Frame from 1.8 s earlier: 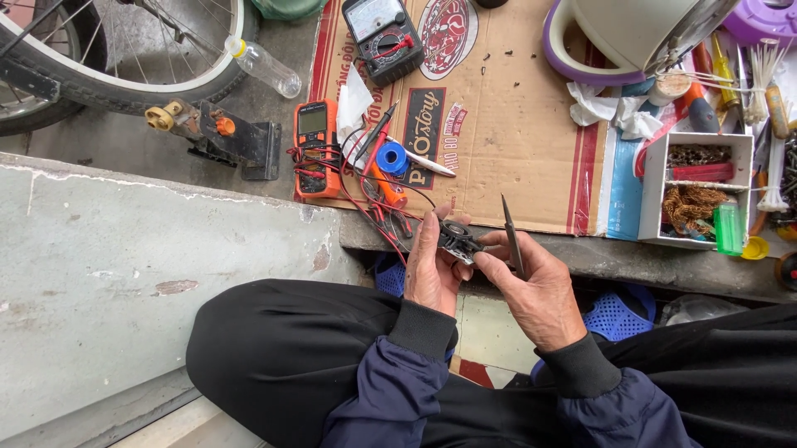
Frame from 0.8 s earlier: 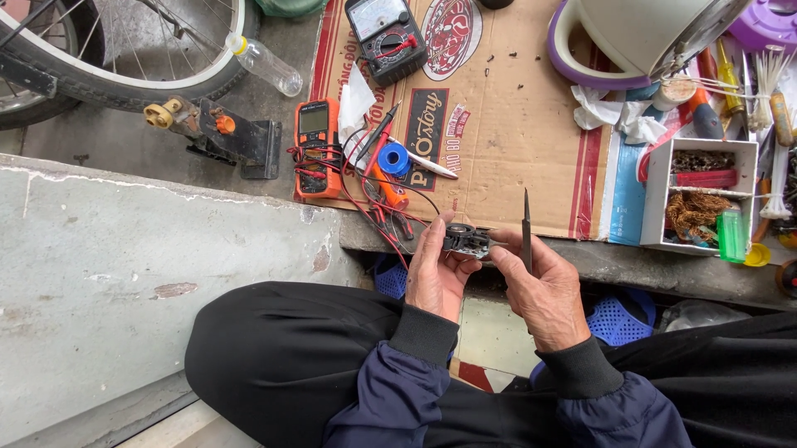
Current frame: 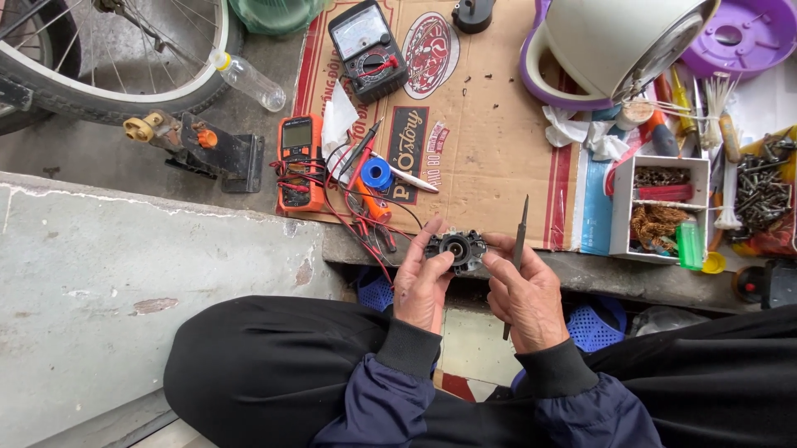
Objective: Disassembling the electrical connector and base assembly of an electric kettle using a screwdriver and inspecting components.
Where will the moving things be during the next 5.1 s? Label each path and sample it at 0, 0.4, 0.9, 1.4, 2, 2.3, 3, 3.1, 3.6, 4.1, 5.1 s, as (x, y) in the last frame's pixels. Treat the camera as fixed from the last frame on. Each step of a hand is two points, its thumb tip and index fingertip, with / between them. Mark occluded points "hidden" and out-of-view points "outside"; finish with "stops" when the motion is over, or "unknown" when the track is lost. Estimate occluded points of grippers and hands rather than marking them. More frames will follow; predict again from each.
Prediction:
right hand: (487, 259)/(488, 242) (490, 258)/(489, 240) (500, 246)/(492, 242) (494, 244)/(491, 244) (493, 247)/(486, 249) (494, 247)/(488, 251) (492, 245)/(493, 253) (493, 245)/(491, 252) (496, 247)/(493, 248) (495, 243)/(493, 243) (487, 248)/(488, 239)

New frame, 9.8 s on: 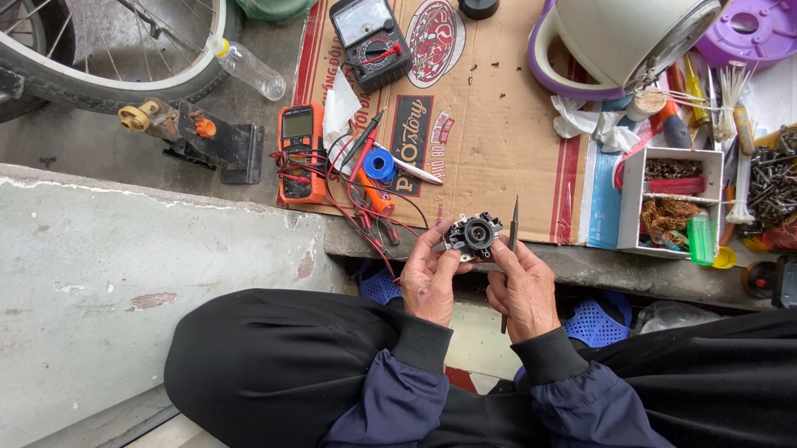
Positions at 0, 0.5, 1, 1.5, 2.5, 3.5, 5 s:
long pointed metal file: (511, 259) (511, 259) (511, 260) (508, 263) (509, 266) (506, 268) (653, 257)
left hand: (456, 250)/(449, 218) (454, 248)/(450, 219) (455, 249)/(452, 221) (465, 249)/(459, 216) (483, 246)/(452, 215) (488, 250)/(454, 217) (483, 274)/(459, 214)
right hand: (500, 247)/(491, 242) (500, 247)/(491, 241) (500, 248)/(491, 240) (504, 249)/(488, 242) (502, 246)/(488, 257) (501, 245)/(484, 262) (584, 223)/(572, 209)

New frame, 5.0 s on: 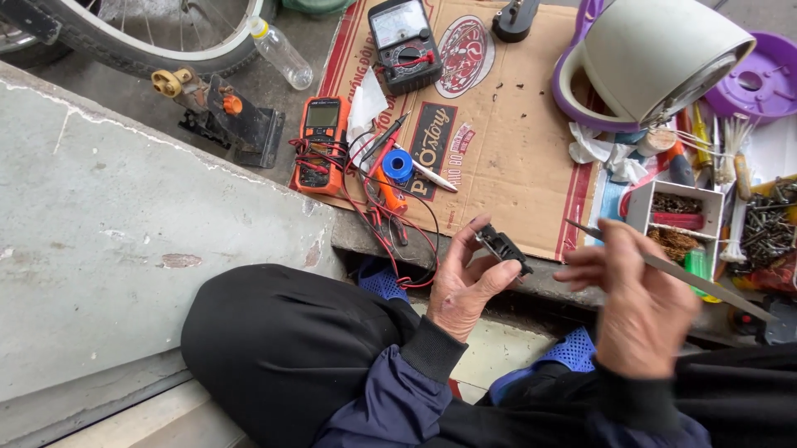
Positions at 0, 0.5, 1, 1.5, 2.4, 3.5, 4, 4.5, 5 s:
long pointed metal file: (673, 270) (581, 249) (603, 327) (594, 322) (588, 315) stops
left hand: (508, 275)/(487, 218) (513, 273)/(476, 222) (522, 288)/(492, 230) stops
right hand: (612, 235)/(598, 222) (546, 227)/(545, 226) (532, 286)/(545, 268) (529, 283)/(537, 263) (526, 281)/(535, 257) stops

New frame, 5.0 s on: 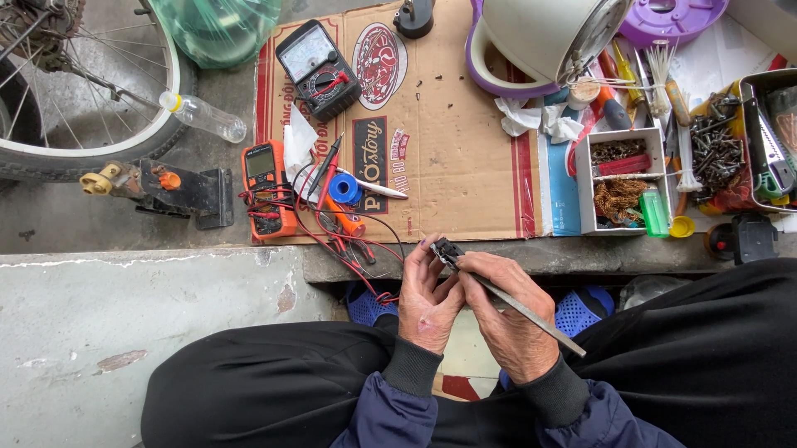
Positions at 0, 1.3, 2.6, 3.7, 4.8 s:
long pointed metal file: (521, 307) (522, 306) (521, 304) (533, 301) (537, 293)
right hand: (462, 287)/(463, 262) (463, 283)/(463, 258) (463, 282)/(464, 258) (473, 280)/(471, 260) (475, 275)/(472, 259)

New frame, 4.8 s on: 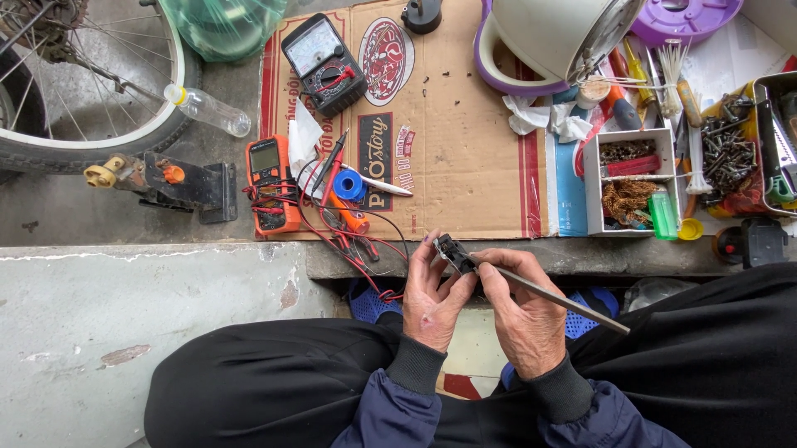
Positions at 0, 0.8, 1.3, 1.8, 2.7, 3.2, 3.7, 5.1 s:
long pointed metal file: (548, 294) (550, 287) (551, 294) (548, 295) (541, 291) (531, 297) (536, 297) (536, 289)
left hand: (472, 283)/(437, 234) (456, 288)/(437, 233) (458, 286)/(434, 233) (458, 284)/(433, 233) (431, 272)/(428, 229) (428, 266)/(442, 237) (427, 264)/(444, 238) (445, 273)/(430, 225)

